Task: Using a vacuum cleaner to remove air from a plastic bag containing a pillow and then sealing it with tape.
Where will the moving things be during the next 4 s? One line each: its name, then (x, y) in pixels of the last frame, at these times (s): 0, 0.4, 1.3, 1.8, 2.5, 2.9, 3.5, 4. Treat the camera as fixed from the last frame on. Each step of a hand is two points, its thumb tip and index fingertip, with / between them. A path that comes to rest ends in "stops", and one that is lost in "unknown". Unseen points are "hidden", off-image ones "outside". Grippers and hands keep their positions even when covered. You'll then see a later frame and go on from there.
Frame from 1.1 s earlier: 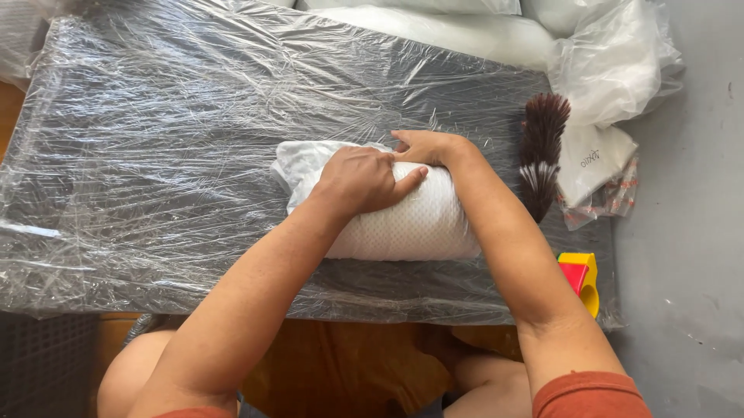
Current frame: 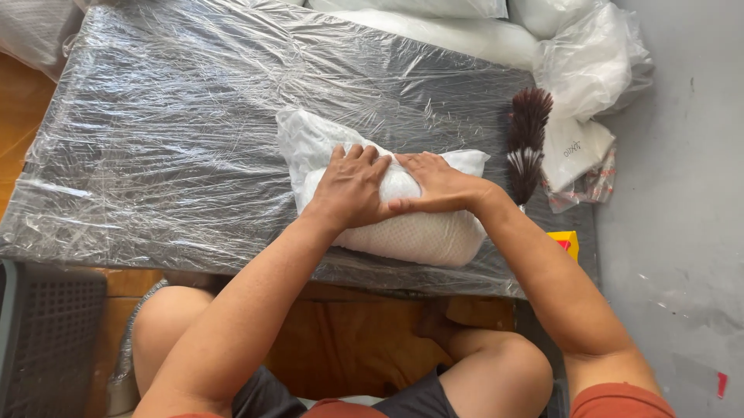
white pillow in plastic bag: (384, 200) (392, 219) (400, 205) (401, 211) (401, 199) (397, 189) stops
red and yellow tape dispenser: (565, 245) (565, 245) (565, 245) (565, 245) (565, 245) (565, 245) (565, 245) (596, 262)
left hand: (410, 205)/(385, 156) (417, 259)/(395, 184) (410, 271)/(404, 191) (392, 275)/(404, 201) (398, 257)/(416, 202) (400, 249)/(426, 200) (412, 241)/(423, 202) (400, 241)/(424, 200)
right hand: (388, 210)/(400, 161) (398, 272)/(404, 185) (401, 257)/(412, 201) (395, 258)/(420, 208) (397, 244)/(424, 200) (393, 245)/(427, 197) (584, 237)/(596, 236) (630, 279)/(616, 281)

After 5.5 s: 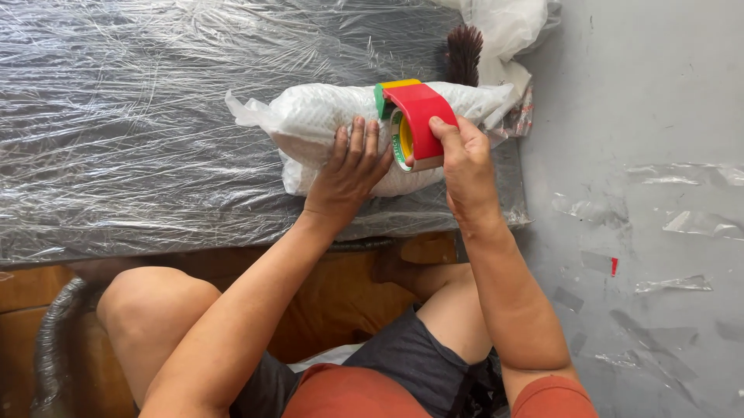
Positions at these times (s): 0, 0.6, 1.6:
red and yellow tape dispenser: (416, 123) (427, 125) (415, 251)
left hand: (379, 160)/(394, 138) (372, 159)/(389, 131) (382, 177)/(391, 132)
right hand: (438, 119)/(428, 121) (448, 118)/(435, 123) (431, 271)/(415, 267)

